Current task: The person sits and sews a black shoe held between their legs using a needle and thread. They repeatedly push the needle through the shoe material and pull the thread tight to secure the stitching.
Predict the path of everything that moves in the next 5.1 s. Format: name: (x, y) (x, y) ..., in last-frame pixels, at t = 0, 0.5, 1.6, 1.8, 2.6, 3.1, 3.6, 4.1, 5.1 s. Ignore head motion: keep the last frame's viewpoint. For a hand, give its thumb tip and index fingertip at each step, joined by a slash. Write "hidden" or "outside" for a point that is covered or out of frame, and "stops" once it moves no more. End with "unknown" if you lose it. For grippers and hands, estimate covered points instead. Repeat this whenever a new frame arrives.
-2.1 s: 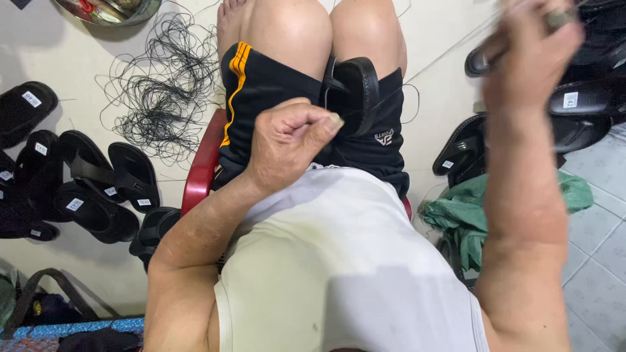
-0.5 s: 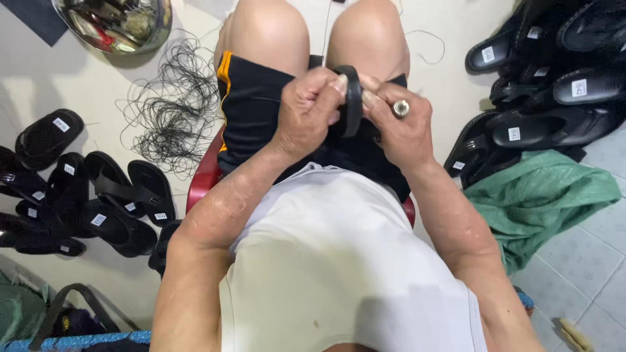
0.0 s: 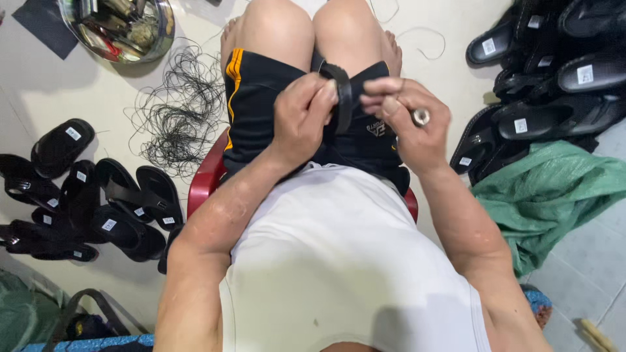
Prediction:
black sandal: (338, 98) (320, 108) (330, 100) (331, 99) (327, 96) (316, 99) stops
stitching awl: (420, 116) (418, 140) (368, 127) (367, 127) (365, 120) (366, 121) (380, 138) (378, 161) (392, 136)
black sewing thread: (377, 95) (372, 138) hidden hidden hidden hidden (360, 134) (350, 138) (350, 138)
left hand: (331, 83)/(334, 104) (293, 126)/(286, 107) (350, 127)/(336, 100) (350, 126)/(339, 99) (340, 121)/(333, 114) (324, 104)/(329, 96) (342, 128)/(342, 119) (321, 130)/(325, 124) (321, 138)/(318, 126)
right hand: (379, 98)/(376, 122) (383, 141)/(387, 130) (370, 131)/(366, 126) (372, 130)/(367, 125) (369, 120)/(366, 118) (364, 127)/(368, 120) (377, 142)/(375, 135) (345, 153)/(359, 135) (356, 149)/(342, 137)

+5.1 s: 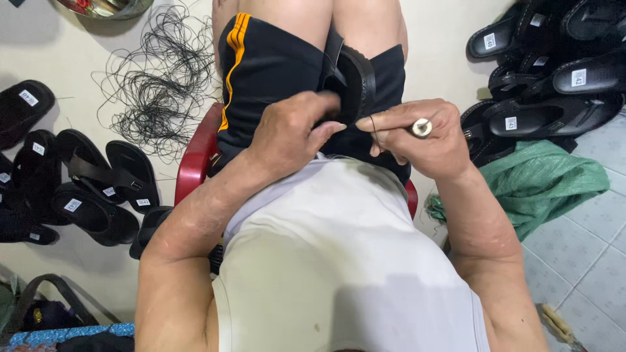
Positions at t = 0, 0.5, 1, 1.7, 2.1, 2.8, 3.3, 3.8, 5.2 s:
stitching awl: (421, 127) (534, 60) (489, 77) (422, 102) (428, 134) (387, 122) (390, 109) (387, 111) (395, 154)
black sewing thread: (372, 125) (431, 76) (433, 104) (375, 111) (383, 125) hidden hidden hidden (352, 110)
left hand: (338, 123)/(337, 109) (335, 118)/(329, 127) (227, 62)/(202, 49) (344, 61)/(332, 86) (351, 119)/(343, 129) (350, 123)/(340, 90) (380, 114)/(371, 86) (360, 115)/(353, 111) (329, 108)/(331, 100)
right hand: (378, 138)/(365, 123) (484, 48)/(493, 55) (576, 89)/(576, 88) (399, 110)/(401, 129) (391, 136)/(397, 131) (385, 126)/(382, 119) (409, 114)/(390, 108) (391, 110)/(393, 108) (362, 136)/(375, 120)

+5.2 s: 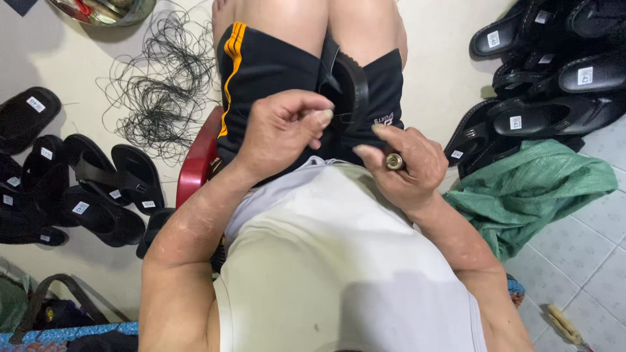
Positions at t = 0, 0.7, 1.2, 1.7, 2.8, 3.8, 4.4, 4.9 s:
black sandal: (344, 86) (344, 86) (344, 86) (344, 86) (344, 86) (361, 79) (355, 83) (352, 82)
stitching awl: (393, 160) (445, 129) (476, 79) hidden (427, 132) (396, 113) (384, 115) (384, 115)
black sewing thread: (350, 117) (351, 117) (404, 93) (436, 109) (372, 124) hidden hidden (267, 85)
left hand: (328, 115)/(329, 107) (342, 122)/(341, 122) (336, 126)/(330, 139) (216, 70)/(215, 69) (344, 118)/(341, 121) (376, 117)/(368, 86) (355, 120)/(355, 116) (351, 108)/(351, 93)
right hand: (360, 143)/(373, 127) (410, 147)/(402, 143) (419, 82)/(424, 83) (622, 82)/(615, 94) (400, 137)/(400, 131) (416, 119)/(400, 115) (391, 117)/(387, 117) (385, 117)/(383, 114)

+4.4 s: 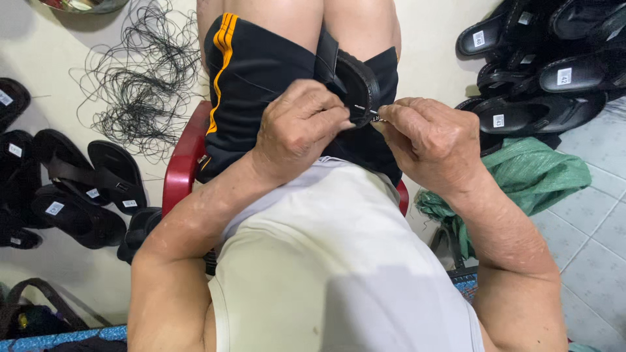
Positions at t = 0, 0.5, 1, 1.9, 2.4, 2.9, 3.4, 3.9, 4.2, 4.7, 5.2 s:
black sandal: (351, 82) (349, 81) (349, 81) (349, 81) (349, 81) (349, 81) (349, 81) (349, 81) (354, 90) (350, 113) (336, 135)
stitching awl: (379, 114) (379, 114) (388, 145) (424, 159) (415, 120) (563, 38) (461, 111) (420, 98) (401, 107) (396, 158) (421, 195)
black sewing thread: hidden (259, 82) (297, 104) (371, 145) (349, 132) (422, 81) (439, 9) (362, 114) (370, 86) (374, 127) (370, 161)
left hand: (351, 119)/(350, 116) (346, 107)/(346, 92) (356, 116)/(355, 103) (351, 109)/(352, 118) (344, 140)/(340, 144) (311, 106)/(305, 126) (313, 122)/(299, 90) (334, 74)/(330, 99) (346, 85)/(345, 106) (356, 141)/(350, 154) (303, 166)/(302, 158)
right hand: (387, 116)/(382, 116) (381, 117)/(378, 114) (391, 156)/(390, 146) (387, 165)/(391, 176) (369, 140)/(359, 123) (535, 29)/(542, 31) (436, 108)/(432, 110) (396, 104)/(394, 123) (362, 96)/(367, 121) (363, 146)/(367, 163) (389, 182)/(392, 181)

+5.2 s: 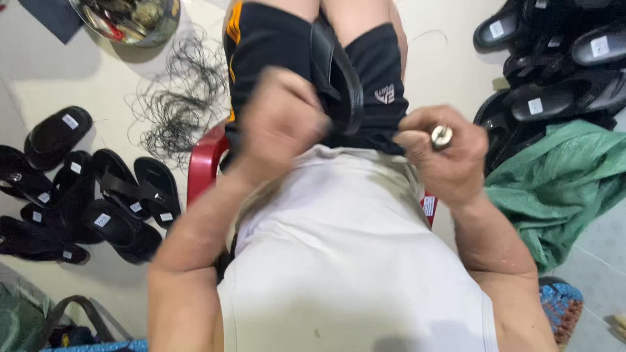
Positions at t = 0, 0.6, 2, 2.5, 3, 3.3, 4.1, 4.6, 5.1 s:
stitching awl: (441, 136) (372, 129) (382, 120) (386, 127) (393, 159) (391, 155) (426, 120) (490, 64) (450, 91)
black sewing thread: (386, 128) hidden hidden (273, 106) (325, 125) (358, 137) (357, 127) (417, 81) (441, 113)
left hand: (310, 108)/(310, 104) (338, 125)/(328, 99) (338, 102)/(347, 108) (355, 128)/(357, 118) (345, 111)/(344, 90) (337, 122)/(342, 115) (342, 130)/(341, 130) (338, 121)/(337, 129) (241, 79)/(228, 81)
right hand: (404, 127)/(408, 127) (375, 137)/(370, 128) (385, 125)/(381, 118) (384, 135)/(385, 127) (375, 164)/(386, 147) (357, 145)/(371, 123) (395, 138)/(386, 134) (441, 63)/(449, 70) (590, 73)/(584, 72)

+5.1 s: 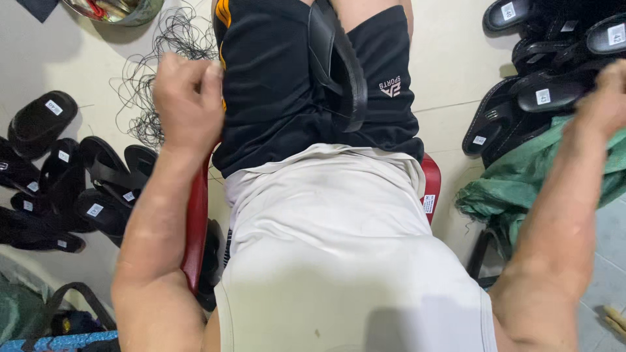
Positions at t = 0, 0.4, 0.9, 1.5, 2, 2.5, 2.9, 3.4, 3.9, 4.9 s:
stitching awl: (457, 88) (422, 110) (424, 122) (375, 125) (393, 121) (378, 111) (381, 113) (379, 116) (412, 168) (442, 105)
black sewing thread: (445, 105) (387, 111) (373, 124) hidden hidden hidden hidden hidden hidden (363, 126)
left hand: (231, 70)/(217, 72) (302, 110)/(316, 125) (342, 102)/(348, 104) (191, 62)/(164, 38) (367, 125)/(358, 95) (369, 120)/(360, 92) (352, 126)/(344, 125) (353, 118)/(349, 107) (346, 104)/(347, 88) (338, 128)/(337, 133)
right hand: (605, 64)/(598, 63) (401, 115)/(378, 103) (382, 124)/(392, 145) (383, 134)/(374, 125) (407, 123)/(390, 120) (399, 116)/(377, 111) (385, 116)/(382, 113) (384, 120)/(381, 114) (394, 167)/(404, 149) (399, 133)/(383, 122)

